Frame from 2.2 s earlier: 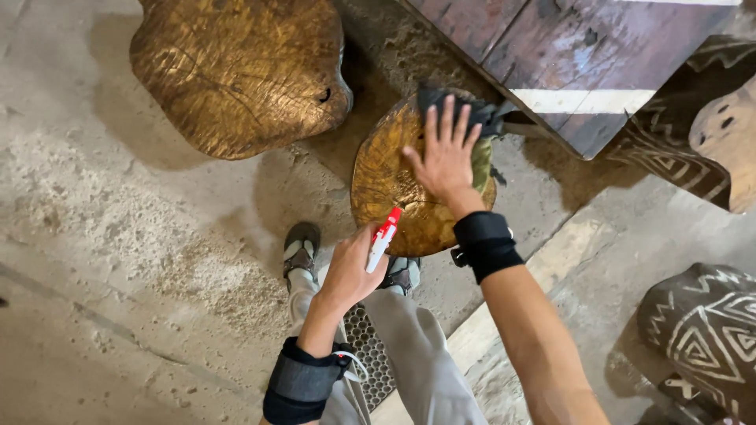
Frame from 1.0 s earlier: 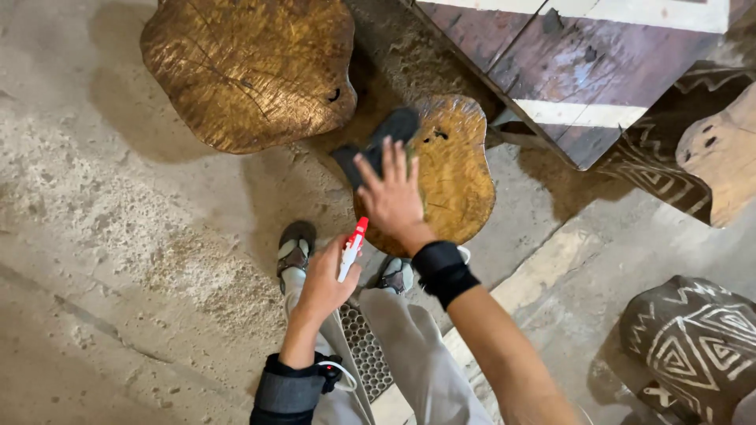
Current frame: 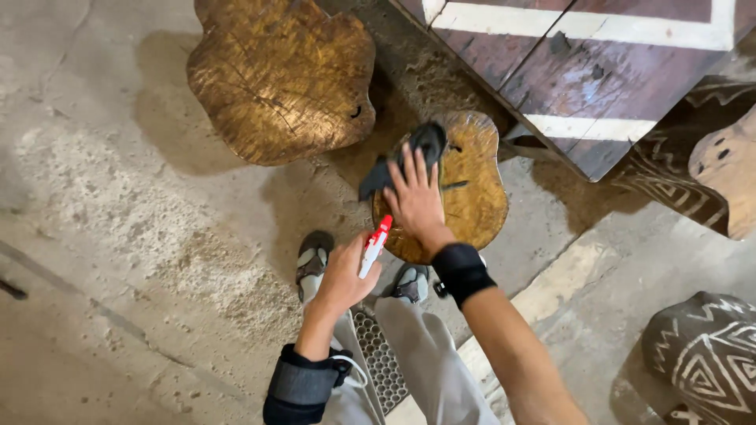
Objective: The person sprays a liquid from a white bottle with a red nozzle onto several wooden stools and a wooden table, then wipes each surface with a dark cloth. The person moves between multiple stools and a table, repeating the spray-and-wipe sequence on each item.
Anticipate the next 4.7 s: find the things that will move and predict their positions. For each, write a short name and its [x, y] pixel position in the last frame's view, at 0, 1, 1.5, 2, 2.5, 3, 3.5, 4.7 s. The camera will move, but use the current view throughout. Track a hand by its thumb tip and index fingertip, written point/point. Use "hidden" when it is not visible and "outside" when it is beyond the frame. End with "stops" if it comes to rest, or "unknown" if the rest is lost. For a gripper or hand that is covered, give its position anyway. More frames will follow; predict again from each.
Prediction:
white spray bottle with red nozzle: [374, 248] [273, 281] outside outside outside outside outside outside
dark gray-green cloth: [405, 159] [596, 356] outside outside outside outside outside outside
left hand: [376, 259]/[375, 236] [283, 295]/[294, 252] outside outside outside outside outside outside
right hand: [386, 191]/[392, 160] [612, 359]/[641, 333] outside outside outside outside outside outside

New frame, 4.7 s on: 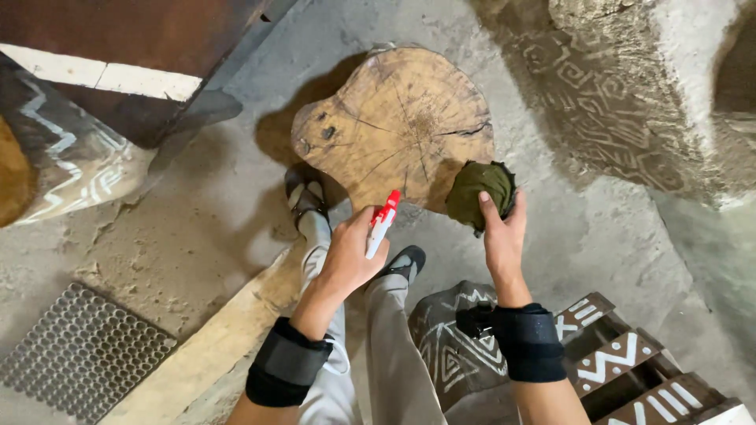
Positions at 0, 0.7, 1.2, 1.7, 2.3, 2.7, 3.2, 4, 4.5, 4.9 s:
white spray bottle with red nozzle: [380, 228] [334, 212] [339, 217] [302, 181] [289, 214] [266, 212] [288, 231] [339, 265] [333, 284] [339, 279]
dark gray-green cloth: [478, 194] [389, 119] [452, 150] [442, 77] [373, 152] [300, 120] [399, 132] [426, 181] [363, 221] [413, 163]
left hand: [381, 236]/[379, 222] [339, 219]/[336, 202] [343, 224]/[344, 206] [308, 189]/[309, 165] [292, 221]/[296, 205] [271, 218]/[270, 194] [293, 237]/[292, 216] [341, 271]/[337, 259] [335, 288]/[335, 273] [341, 286]/[342, 269]
right hand: [484, 194]/[496, 180] [384, 143]/[390, 100] [442, 180]/[444, 141] [429, 103]/[448, 56] [383, 181]/[361, 149] [315, 147]/[293, 109] [400, 159]/[394, 119] [434, 200]/[419, 174] [378, 239]/[352, 221] [410, 188]/[403, 159]

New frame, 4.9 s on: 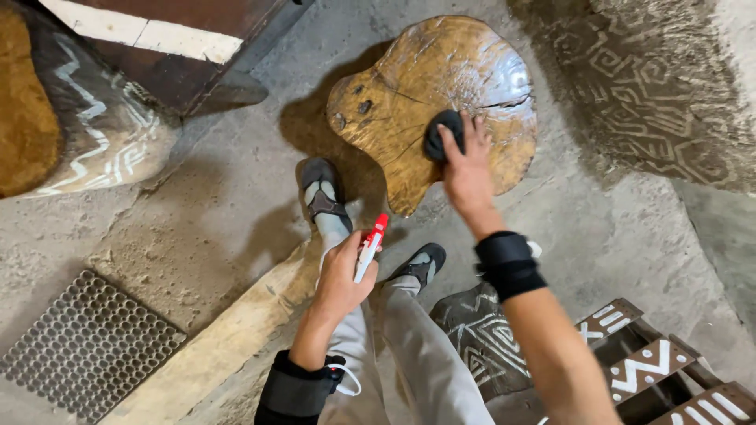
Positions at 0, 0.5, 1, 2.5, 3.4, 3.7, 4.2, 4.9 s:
white spray bottle with red nozzle: [369, 250] [412, 244] [464, 226] [318, 139] [396, 245] [439, 231] [396, 167] [326, 167]
dark gray-green cloth: [446, 136] [486, 187] [559, 200] [340, 84] [453, 180] [505, 159] [508, 62] [329, 112]
left hand: [371, 258]/[372, 240] [411, 251]/[415, 230] [462, 234]/[467, 212] [322, 148]/[322, 126] [398, 253]/[403, 232] [439, 241]/[443, 216] [400, 176]/[404, 151] [332, 176]/[331, 148]
right hand: [442, 163]/[436, 131] [495, 213]/[484, 182] [547, 221]/[575, 187] [323, 127]/[317, 77] [469, 203]/[443, 193] [514, 185]/[504, 153] [477, 75]/[511, 36] [325, 144]/[310, 110]

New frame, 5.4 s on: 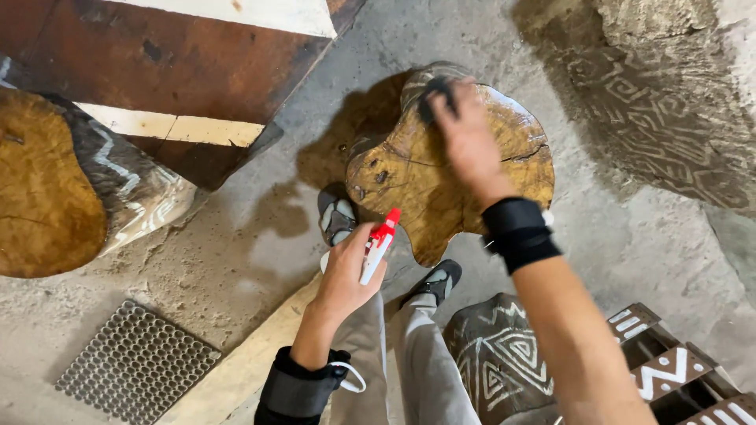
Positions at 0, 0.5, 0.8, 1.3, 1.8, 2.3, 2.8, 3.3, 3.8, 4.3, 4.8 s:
white spray bottle with red nozzle: [377, 249] [373, 265] [392, 290] [407, 271] [409, 290] [431, 284] [439, 303] outside outside hidden outside
dark gray-green cloth: [439, 100] [421, 137] [391, 212] [497, 103] [413, 244] [524, 124] [545, 197] [644, 318] outside hidden outside
left hand: [382, 254]/[381, 231] [379, 269]/[377, 245] [394, 294]/[394, 273] [410, 278]/[411, 253] [414, 296]/[414, 275] [434, 291]/[435, 267] [443, 310]/[444, 283] outside outside unknown
right hand: [451, 124]/[435, 97] [424, 176]/[411, 148] [407, 242]/[384, 223] [498, 133]/[487, 98] [428, 273]/[403, 256] [530, 152]/[517, 119] [545, 229]/[534, 198] [648, 336]/[653, 304] outside unknown

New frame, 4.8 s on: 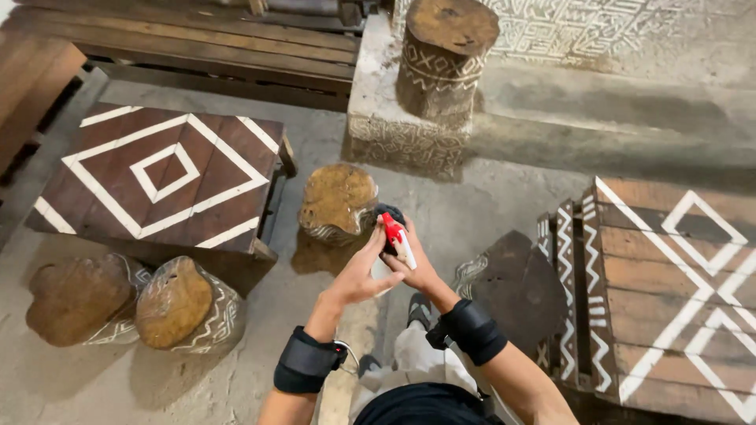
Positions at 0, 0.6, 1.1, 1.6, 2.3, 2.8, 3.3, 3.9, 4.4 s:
white spray bottle with red nozzle: [396, 248] [535, 290] [568, 311] [541, 287] [547, 280] [554, 265] [556, 267] [559, 270] [551, 270]
dark gray-green cloth: [389, 222] [496, 273] [502, 274] [507, 241] [516, 238] [515, 250] [512, 241] [517, 239] [512, 262]
left hand: [401, 280]/[385, 223] [493, 281]/[498, 273] [504, 270]/[491, 263] [510, 251]/[507, 238] [517, 257]/[523, 237] [513, 257]/[520, 245] [514, 249]/[519, 234] [516, 244]/[525, 238] [507, 267]/[517, 259]
right hand: [387, 257]/[384, 218] [537, 301]/[525, 256] [569, 318]/[557, 301] [538, 290]/[536, 280] [543, 283]/[540, 273] [551, 266]/[552, 255] [552, 269]/[553, 258] [553, 273]/[557, 260] [549, 274]/[547, 260]

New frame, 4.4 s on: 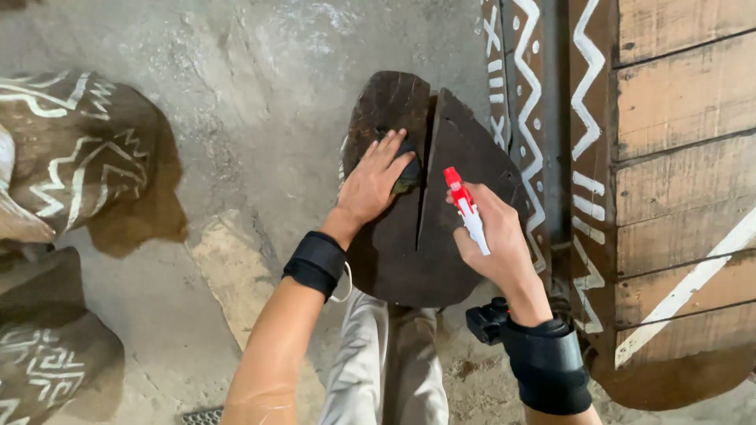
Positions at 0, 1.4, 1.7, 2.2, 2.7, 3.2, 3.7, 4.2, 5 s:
white spray bottle with red nozzle: [469, 216] [508, 207] [498, 199] [466, 254] [447, 301] [434, 319] [468, 318] [480, 317] [505, 328]
dark gray-green cloth: [400, 166] [396, 99] [419, 143] [412, 251] [378, 277] [367, 231] [393, 290] [392, 261] [453, 289]
left hand: [395, 181]/[409, 156] [386, 105]/[405, 81] [415, 150]/[432, 129] [409, 259]/[431, 243] [371, 285]/[391, 269] [361, 240]/[375, 217] [387, 292]/[406, 283] [389, 273]/[395, 248] [444, 298]/[460, 281]
right hand: [466, 226]/[456, 191] [501, 216]/[497, 176] [491, 204]/[490, 165] [466, 258]/[461, 216] [451, 304]/[436, 274] [436, 326]/[429, 301] [461, 323]/[452, 295] [479, 328]/[466, 303] [505, 340]/[493, 311]

